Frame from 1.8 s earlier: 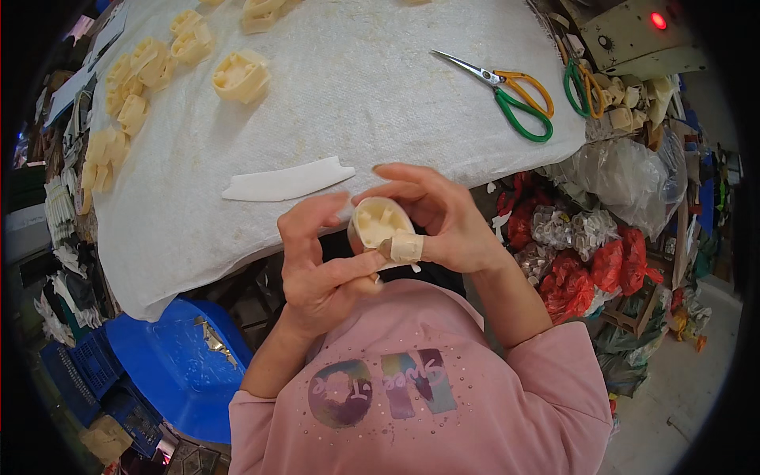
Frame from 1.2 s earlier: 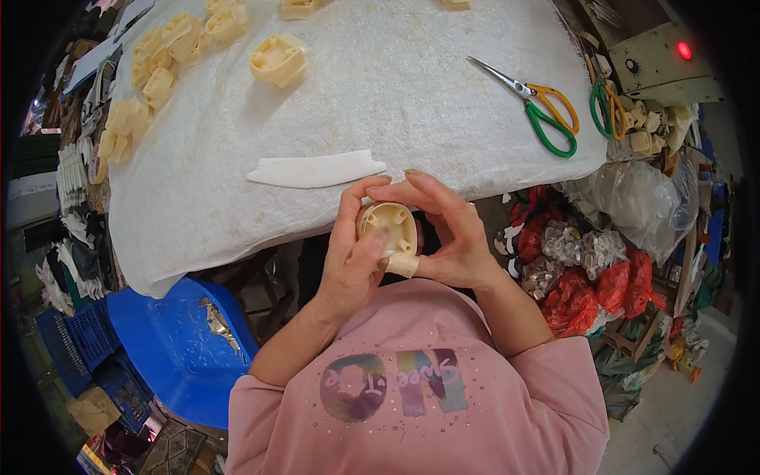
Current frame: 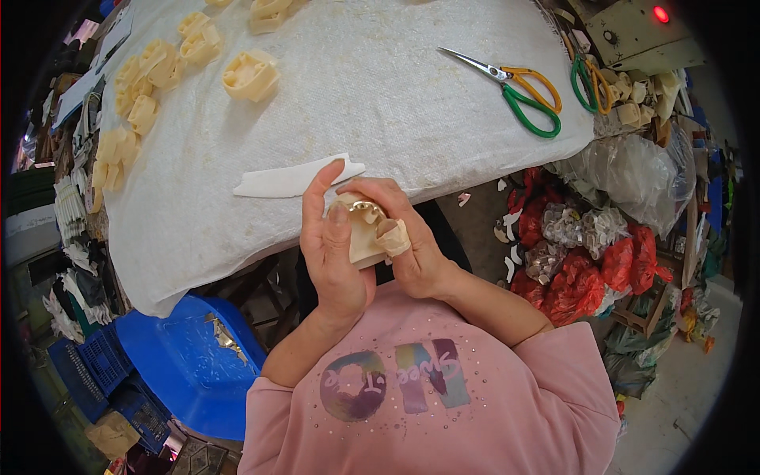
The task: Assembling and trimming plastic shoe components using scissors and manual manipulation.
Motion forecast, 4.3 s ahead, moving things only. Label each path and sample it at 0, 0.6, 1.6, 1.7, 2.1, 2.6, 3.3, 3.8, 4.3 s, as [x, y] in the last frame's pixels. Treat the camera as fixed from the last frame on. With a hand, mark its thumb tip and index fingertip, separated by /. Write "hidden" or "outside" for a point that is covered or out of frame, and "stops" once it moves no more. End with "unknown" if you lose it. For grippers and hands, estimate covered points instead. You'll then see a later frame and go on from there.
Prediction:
cream plastic shoe heel with gold wrap: [361, 228] [360, 230] [361, 213] [370, 219] [374, 224] [373, 205] [367, 199] [345, 191] [376, 199]
left hand: [333, 203]/[340, 166] [334, 206]/[343, 191] [390, 235]/[353, 176] [377, 236]/[354, 179] [383, 232]/[366, 184] [383, 208]/[355, 168] [387, 202]/[356, 163] [300, 186]/[365, 171] [330, 196]/[390, 200]
right hand: [378, 231]/[355, 191] [368, 236]/[354, 193] [385, 199]/[377, 175] [389, 178]/[376, 172] [379, 193]/[376, 187] [385, 184]/[369, 169] [375, 193]/[366, 156] [390, 206]/[380, 159] [398, 170]/[378, 156]

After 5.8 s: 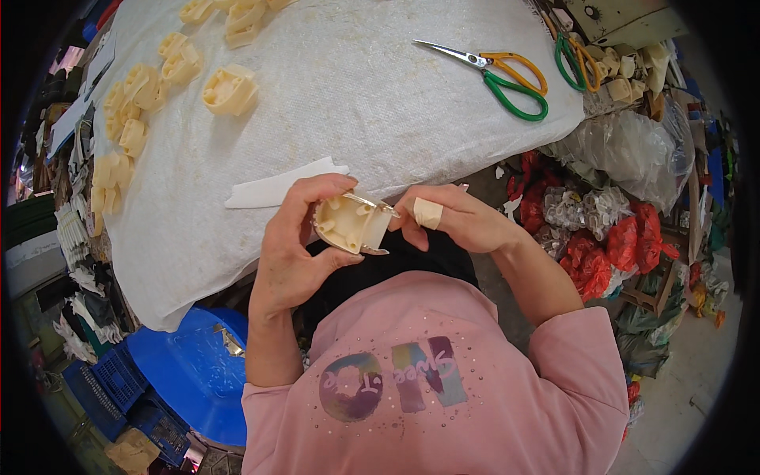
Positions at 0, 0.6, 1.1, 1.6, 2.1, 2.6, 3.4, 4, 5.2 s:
cream plastic shoe heel with gold wrap: [351, 222] [359, 219] [359, 203] [381, 170] [379, 172] stops
scissors with green and orange handles: [479, 62] [479, 62] [482, 61] [497, 176] [447, 210] [446, 226] [475, 191] stops
left hand: [368, 260]/[342, 189] [378, 258]/[349, 180] [383, 238]/[352, 167] [382, 195]/[374, 141] [381, 197]/[375, 144] [379, 197]/[370, 144] [370, 197]/[376, 141] [376, 198]/[378, 142] [377, 204]/[379, 147]
right hand: [411, 208]/[400, 233] [404, 207]/[405, 223] [528, 89]/[516, 58] [483, 210]/[482, 160] [448, 236]/[433, 221] [442, 255]/[436, 238] [491, 209]/[490, 182] [493, 210]/[502, 183] [495, 188]/[488, 172]

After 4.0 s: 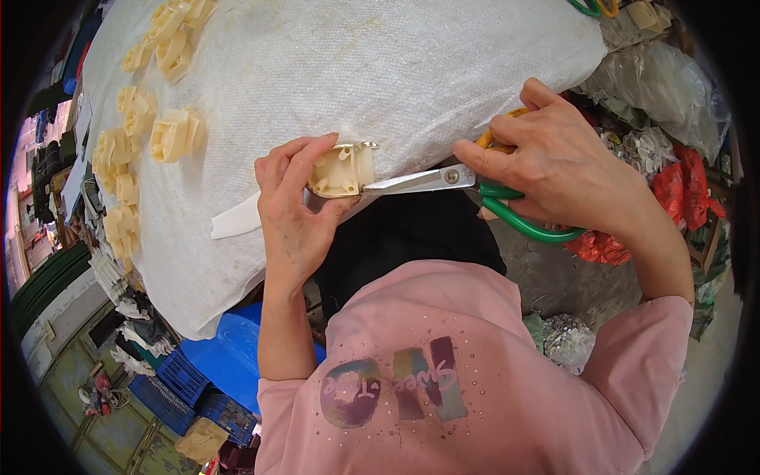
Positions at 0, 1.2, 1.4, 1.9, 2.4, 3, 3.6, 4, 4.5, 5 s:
cream plastic shoe heel with gold wrap: [341, 170] [342, 176] [342, 169] [346, 162] [338, 167] [339, 166] [341, 161] [305, 205] [250, 345] hidden
scissors with green and orange handles: [458, 177] [455, 175] [462, 152] [540, 105] [469, 133] [449, 78] [453, 63] outside [430, 14] [430, 14]
left hand: [349, 198]/[331, 140] [353, 205]/[333, 145] [354, 198]/[332, 140] [346, 191]/[327, 131] [331, 193]/[326, 138] [333, 191]/[330, 136] [334, 191]/[330, 134] [322, 225]/[275, 184] [255, 340]/[242, 347] [227, 306]/[206, 304]
right hand: [491, 195]/[496, 161] [491, 166]/[476, 147] [498, 176]/[472, 134] [541, 176]/[494, 69] [422, 187]/[435, 87] [398, 117]/[413, 39] [416, 104]/[416, 33] [450, 39]/outside [368, 83]/[334, 59] [287, 218]/[283, 210]

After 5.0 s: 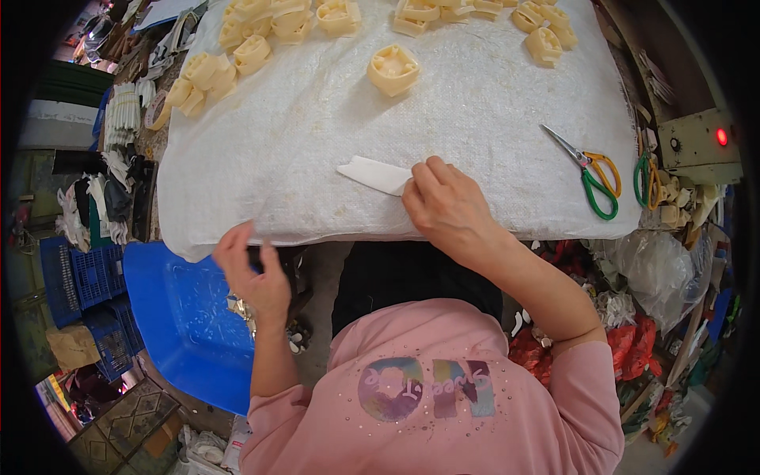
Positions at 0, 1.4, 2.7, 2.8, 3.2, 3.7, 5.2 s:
cream plastic shoe heel: [393, 68] [393, 68] [430, 89] [437, 90] [491, 72] [513, 156] [447, 220]
curved white covering strip: [382, 177] [401, 179] [370, 91] [374, 95] [373, 95] [391, 166] [407, 210]
left hand: [264, 242]/[249, 223] [404, 205]/[408, 187] [355, 91]/[381, 70] [363, 93]/[384, 71] [369, 92]/[390, 71] [367, 160]/[401, 147] [408, 215]/[429, 186]
right hand: [420, 208]/[423, 200] [549, 124]/[554, 112] [454, 112]/[431, 70] [452, 111]/[419, 76] [506, 68]/[501, 59] [515, 172]/[514, 142] [457, 230]/[457, 217]

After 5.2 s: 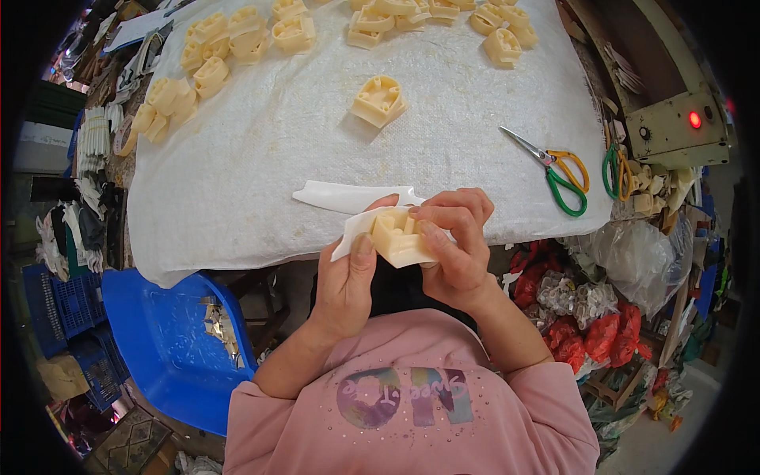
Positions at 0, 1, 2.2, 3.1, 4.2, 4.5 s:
cream plastic shoe heel: [401, 235] [408, 242] [418, 257] [417, 248] [413, 257] [417, 263]
curved white covering strip: [357, 229] [386, 243] [399, 262] [396, 253] [395, 258] [401, 254]
left hand: [360, 233]/[382, 201] [377, 238]/[388, 227] [401, 259]/[426, 246] [389, 262]/[388, 255] [395, 264]/[393, 255] [402, 266]/[400, 257]
right hand: [414, 243]/[410, 231] [424, 269]/[406, 252] [432, 272]/[415, 264] [432, 266]/[417, 250] stops

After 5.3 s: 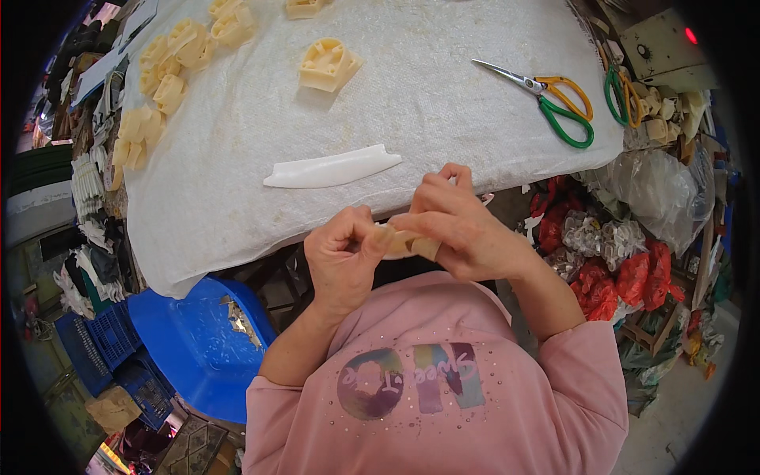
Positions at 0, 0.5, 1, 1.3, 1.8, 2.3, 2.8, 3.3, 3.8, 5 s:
cream plastic shoe heel: [399, 241] [398, 218] [389, 216] [422, 228] [426, 223] [427, 229] [423, 222] [419, 209] [425, 214] [417, 220]
curved white covering strip: [378, 212] [377, 207] [417, 179] [433, 204] [432, 205] [445, 215] [419, 198] [432, 213] [440, 224] [439, 235]
left hand: [387, 227]/[373, 249] [401, 242]/[395, 241] [383, 240]/[381, 243] [414, 258]/[415, 262] [423, 253]/[422, 257] [417, 253]/[409, 253] [408, 241]/[407, 245] [411, 224]/[402, 221] [413, 222]/[405, 214] [408, 224]/[398, 216]
right hand: [433, 245]/[398, 236] [419, 238]/[397, 227] [455, 216]/[449, 186] [474, 213]/[457, 198] [464, 222]/[437, 208] [445, 222]/[428, 178] [427, 236]/[401, 177] [442, 220]/[433, 193] [442, 209]/[437, 188] [440, 211]/[431, 200]

